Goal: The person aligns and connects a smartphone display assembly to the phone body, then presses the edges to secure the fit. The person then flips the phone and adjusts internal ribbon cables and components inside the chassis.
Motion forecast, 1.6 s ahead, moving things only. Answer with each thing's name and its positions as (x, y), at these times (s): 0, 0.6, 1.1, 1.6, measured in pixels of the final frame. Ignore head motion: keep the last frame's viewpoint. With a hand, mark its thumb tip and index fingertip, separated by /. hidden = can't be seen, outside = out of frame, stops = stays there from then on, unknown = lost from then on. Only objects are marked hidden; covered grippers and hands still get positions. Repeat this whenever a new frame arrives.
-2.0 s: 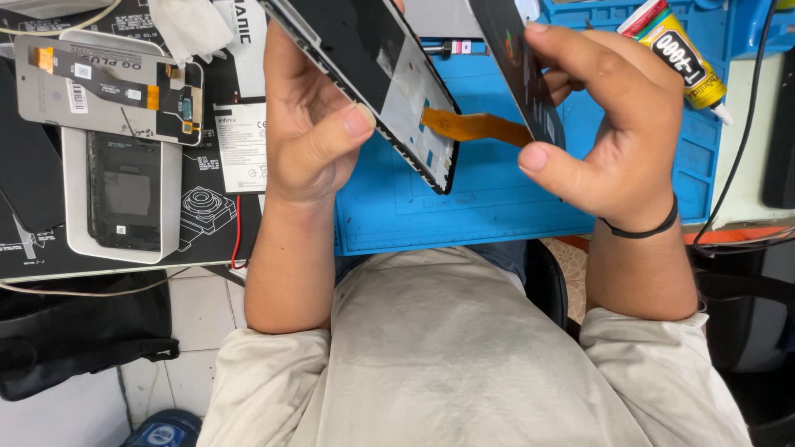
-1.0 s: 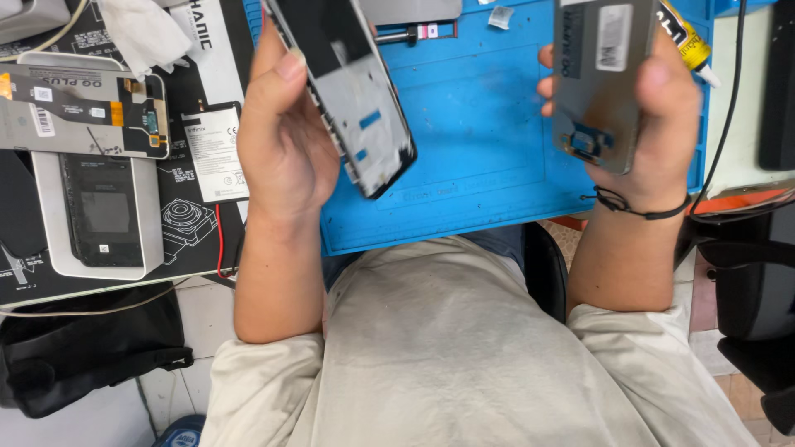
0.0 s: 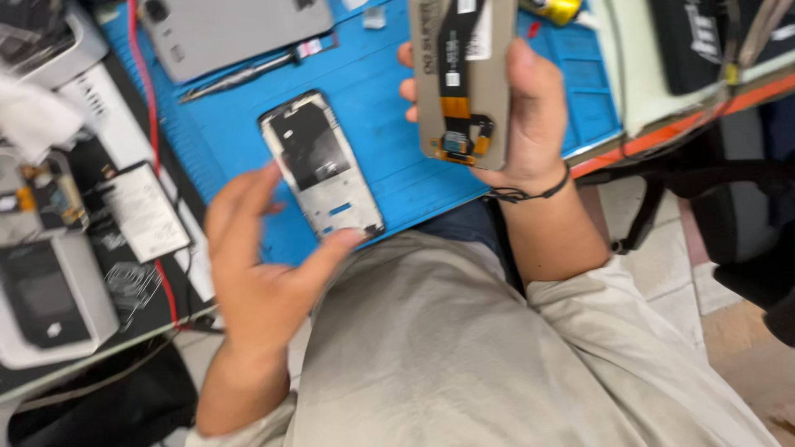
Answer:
display assembly with orange ribbon cable: (463, 56) (411, 106) (404, 156) (424, 156)
left hand: (362, 231)/(280, 159) (423, 245)/(378, 124) (430, 254)/(338, 69) (412, 169)/(408, 115)
right hand: (531, 45)/(439, 28) (462, 193)/(399, 108) (484, 245)/(398, 138) (516, 212)/(422, 156)

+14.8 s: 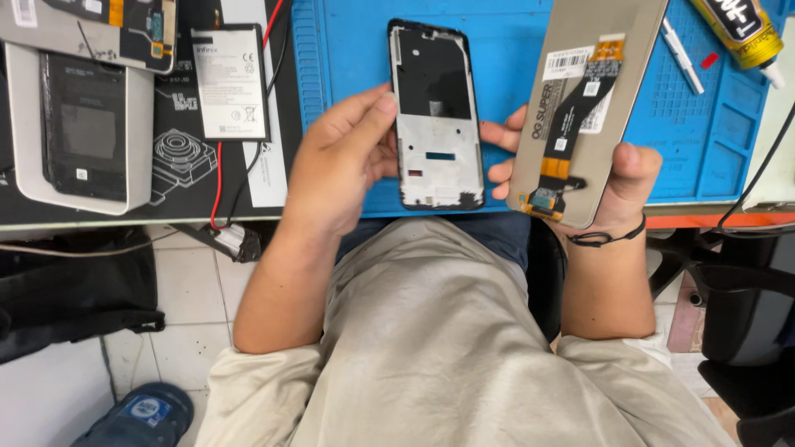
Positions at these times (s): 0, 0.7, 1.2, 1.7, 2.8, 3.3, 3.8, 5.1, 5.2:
black and silver phone chassis: (437, 115) (373, 159) (296, 93) (322, 85) (341, 82) (345, 91) (364, 92) (369, 88) (364, 86)
display assembly with orange ribbon cable: (584, 99) (627, 97) (550, 56) (513, 52) (462, 54) (445, 63) (450, 58) stops
left hand: (380, 95)/(403, 88) (352, 220)/(362, 58) (340, 187)/(279, 13) (371, 178)/(281, 22) (383, 152)/outside (373, 150)/outside (387, 145)/outside (397, 146)/outside (392, 143)/outside
right hand: (624, 156)/(519, 122) (644, 209)/(537, 84) (546, 217)/(562, 26) (514, 182)/outside (453, 136)/outside (450, 153)/outside (448, 125)/outside (443, 123)/outside (447, 125)/outside

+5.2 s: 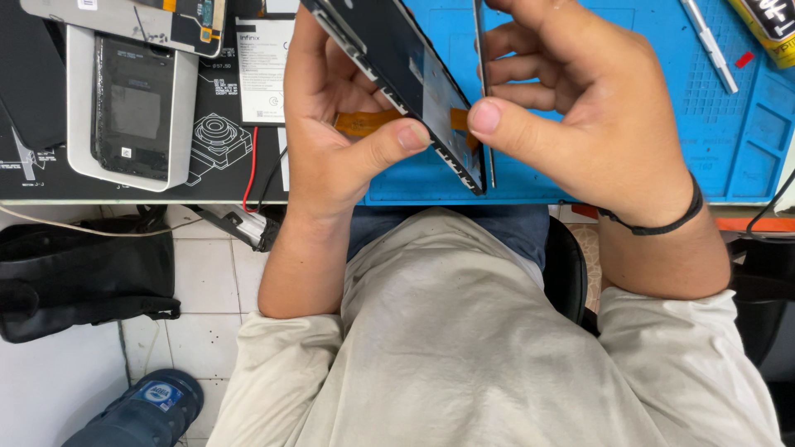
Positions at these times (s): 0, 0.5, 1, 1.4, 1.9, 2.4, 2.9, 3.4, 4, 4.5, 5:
black and silver phone chassis: (404, 75) (359, 54) (332, 104) (423, 90) (398, 95) (372, 88) (374, 87) (413, 95) (428, 93) (437, 93) (440, 93)
display assembly with orange ribbon cable: (483, 56) (540, 46) (619, 41) (648, 74) (604, 86) (568, 101) (554, 98) (538, 92) (520, 85) stops
left hand: (422, 133)/outside (359, 101)/outside (350, 172)/(313, 33) (431, 184)/(376, 15) (404, 162)/outside (386, 157)/outside (381, 152)/outside (423, 163)/outside (441, 162)/(378, 13) (446, 163)/(381, 20) (449, 163)/(385, 22)
right hand: (476, 118)/outside (548, 99)/(548, 0) (651, 84)/(608, 23) (608, 159)/(609, 42) (540, 205)/(570, 55) (536, 214)/(544, 94) (532, 215)/(532, 92) (528, 182)/(525, 75) (513, 163)/(510, 58) (514, 144)/(512, 46) (508, 150)/(525, 33)

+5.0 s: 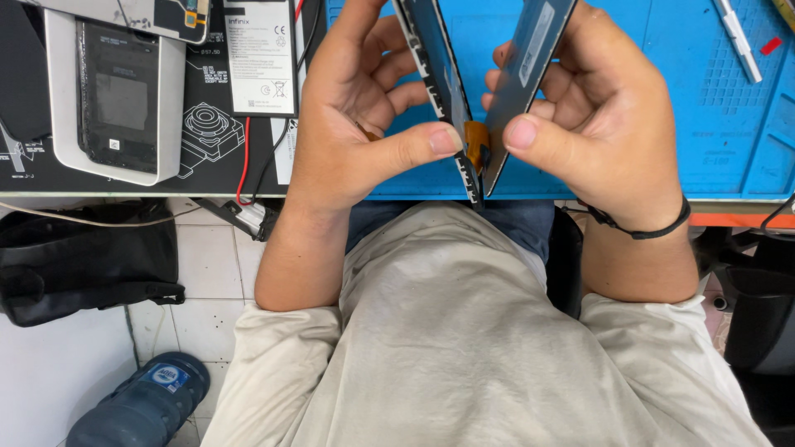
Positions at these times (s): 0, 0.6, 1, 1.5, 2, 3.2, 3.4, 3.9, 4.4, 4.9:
black and silver phone chassis: (440, 68) (417, 67) (328, 48) (440, 156) (483, 165) (522, 182) (531, 175) (460, 133) (395, 90) (421, 84)
display assembly with orange ribbon cable: (527, 62) (538, 61) (589, 58) (696, 82) (698, 123) (690, 105) (687, 97) (687, 90) (588, 113) (564, 94)
left hand: (449, 144)/outside (418, 122)/outside (307, 80)/outside (431, 249)/(436, 66) (467, 269)/(474, 89) (487, 283)/(515, 105) (489, 286)/(522, 109) (453, 241)/(454, 35) (397, 163)/outside (435, 168)/outside
right hand: (512, 130)/(534, 2) (516, 143)/(543, 7) (589, 114)/(577, 28) (638, 161)/(671, 1) (575, 189)/(662, 34) (568, 178)/(640, 37) (568, 172)/(639, 36) (601, 171)/(653, 19) (532, 226)/(547, 122) (534, 202)/(544, 72)

